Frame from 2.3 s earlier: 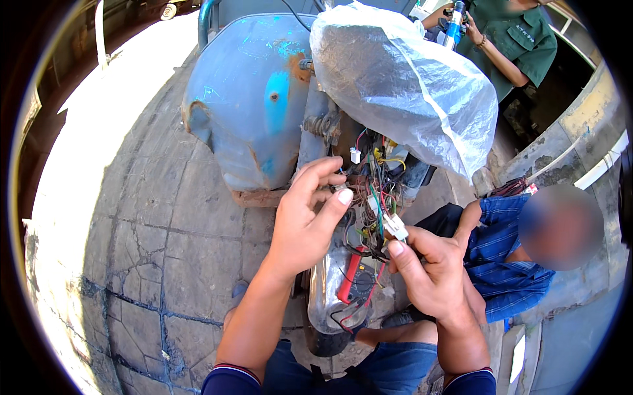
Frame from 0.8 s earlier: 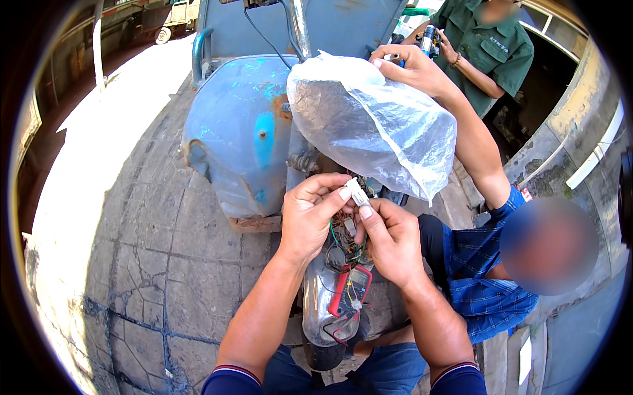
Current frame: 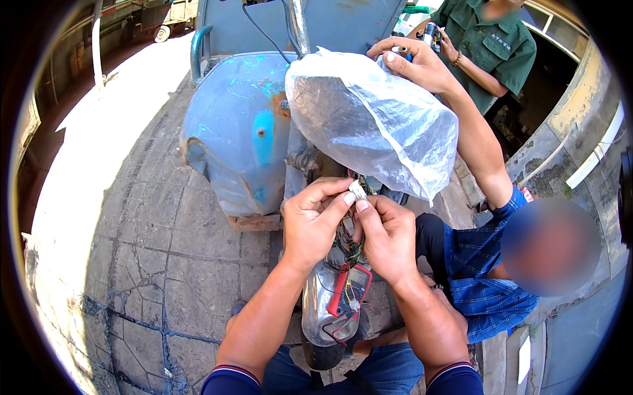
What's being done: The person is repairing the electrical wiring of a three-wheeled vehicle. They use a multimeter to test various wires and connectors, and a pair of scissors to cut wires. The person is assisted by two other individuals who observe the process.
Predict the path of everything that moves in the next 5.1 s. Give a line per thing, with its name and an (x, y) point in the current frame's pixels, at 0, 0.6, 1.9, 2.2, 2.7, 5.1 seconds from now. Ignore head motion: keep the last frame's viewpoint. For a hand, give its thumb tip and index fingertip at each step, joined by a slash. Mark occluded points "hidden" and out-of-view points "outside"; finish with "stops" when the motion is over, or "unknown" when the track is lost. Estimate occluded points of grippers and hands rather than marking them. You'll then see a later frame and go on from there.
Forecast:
white wiring plug with green wire: (359, 193) (343, 194) (351, 207) (355, 205) (365, 202) (290, 81)
white wiring socket with red wire: (354, 186) (343, 186) (347, 197) (352, 195) (360, 191) (292, 78)
left hand: (349, 197)/(351, 183) (343, 199)/(334, 169) (337, 214)/(326, 178) (336, 213)/(326, 177) (334, 214)/(325, 175) (230, 3)/outside
right hand: (361, 202)/(354, 217) (380, 226)/(373, 210) (359, 38)/(359, 35) (349, 71)/(345, 70) (380, 64)/(379, 63) (490, 212)/(500, 186)

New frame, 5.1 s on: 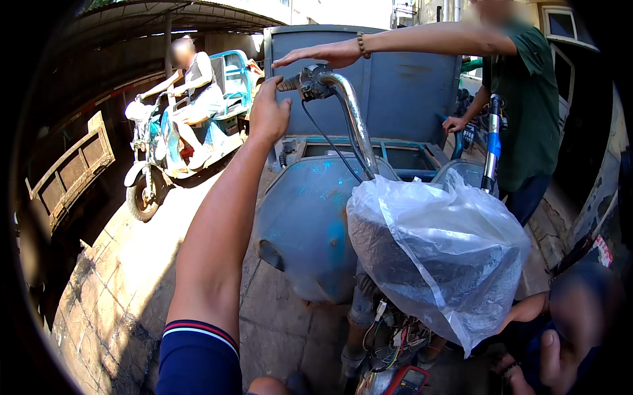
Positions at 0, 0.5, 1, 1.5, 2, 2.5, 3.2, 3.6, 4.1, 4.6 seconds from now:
left hand: (288, 98)/(279, 77) (301, 124)/(298, 116) (280, 235)/(277, 228) (288, 241)/(285, 235) (298, 255)/(296, 249) (289, 242)/(288, 238) (313, 246)/(310, 241) (324, 247)/(322, 244) (311, 241)/(309, 238) (324, 246)/(322, 241)
right hand: (541, 334)/(557, 305) (556, 307)/(570, 284) (508, 266)/(512, 260) (435, 307)/(435, 306) (423, 327)/(426, 325) (417, 329)/(422, 325) (427, 338)/(432, 336) (410, 348)/(414, 352) (390, 355)/(393, 361) (391, 357)/(398, 362)

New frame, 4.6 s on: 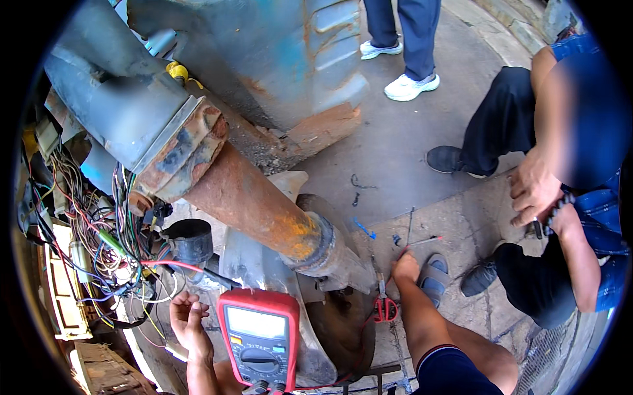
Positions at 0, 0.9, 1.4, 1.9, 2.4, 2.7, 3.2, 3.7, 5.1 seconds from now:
white wiring plug with green wire: (76, 183) (76, 183) (76, 183) (76, 183) (76, 183) (76, 183) (76, 183) (76, 183) (37, 213)
white wiring socket with red wire: (76, 166) (76, 166) (76, 166) (76, 166) (76, 166) (76, 166) (76, 166) (76, 166) (37, 176)
red digital multimeter: (260, 341) (260, 341) (256, 327) (233, 302) (224, 299) (248, 353) stops
red-tipped multimeter probe: hidden (444, 300) (390, 361) (426, 358) (447, 339) (403, 386) outside hidden hidden
black-tipped multimeter probe: hidden (456, 289) (448, 316) (434, 355) (440, 353) (409, 385) outside hidden hidden
left hand: (195, 304)/(186, 293) (214, 328)/(209, 319) (290, 366)/(203, 337) (274, 340)/(196, 310) (266, 343)/(192, 321) outside/(260, 388) outside unknown
right hand: (396, 261)/(407, 257) (455, 276)/(456, 275) (376, 376)/(375, 367) outside outside/(406, 372) outside outside unknown

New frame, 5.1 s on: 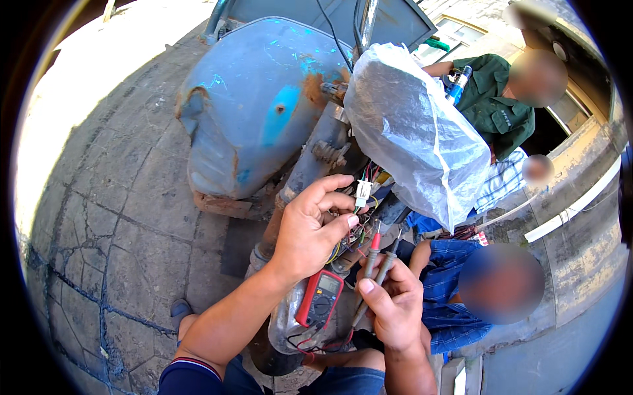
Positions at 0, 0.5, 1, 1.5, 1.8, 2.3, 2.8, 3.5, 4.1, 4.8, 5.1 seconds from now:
red-tipped multimeter probe: (371, 261) (364, 253) (363, 246) (364, 245) (368, 243) (359, 251) (352, 253) (347, 257) (354, 259) (356, 245) (361, 248)
black-tipped multimeter probe: (379, 277) (373, 270) (372, 269) (373, 269) (377, 269) (373, 267) (386, 277) (366, 259) (372, 261) (367, 259) (372, 259)
left hand: (354, 219)/(350, 180) (356, 223)/(359, 183) (357, 225)/(362, 185) (356, 224)/(362, 184) (357, 224)/(362, 185) (367, 235)/(364, 185) (361, 236)/(355, 173) (357, 236)/(358, 172) (367, 238)/(369, 173) (363, 229)/(372, 170) (367, 231)/(372, 170)
right hand: (363, 283)/(364, 264) (357, 270)/(361, 259) (360, 263)/(359, 256) (364, 262)/(357, 254) (370, 259)/(359, 251) (369, 264)/(358, 253) (378, 282)/(376, 249) (358, 256)/(362, 244) (364, 258)/(367, 247) (360, 255)/(367, 242) (364, 256)/(371, 244)

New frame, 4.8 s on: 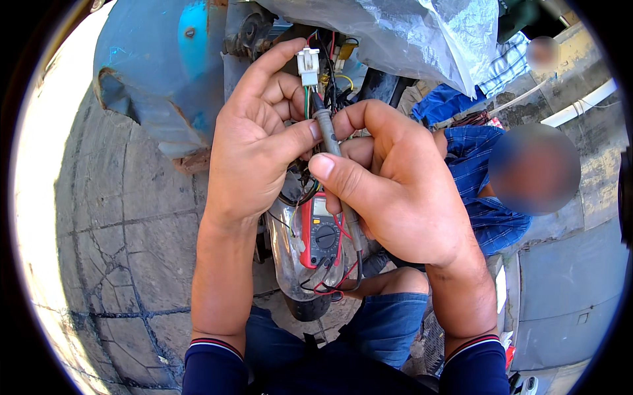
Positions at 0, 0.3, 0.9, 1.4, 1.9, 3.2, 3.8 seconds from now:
red-tipped multimeter probe: (318, 148) (326, 149) (328, 159) (327, 153) (325, 148) (324, 149) (322, 140)
right hand: (319, 160)/(331, 139) (326, 161)/(337, 140) (333, 161)/(335, 148) (331, 150)/(332, 141) (325, 148)/(328, 138) (324, 138)/(327, 135) (320, 139)/(326, 132)

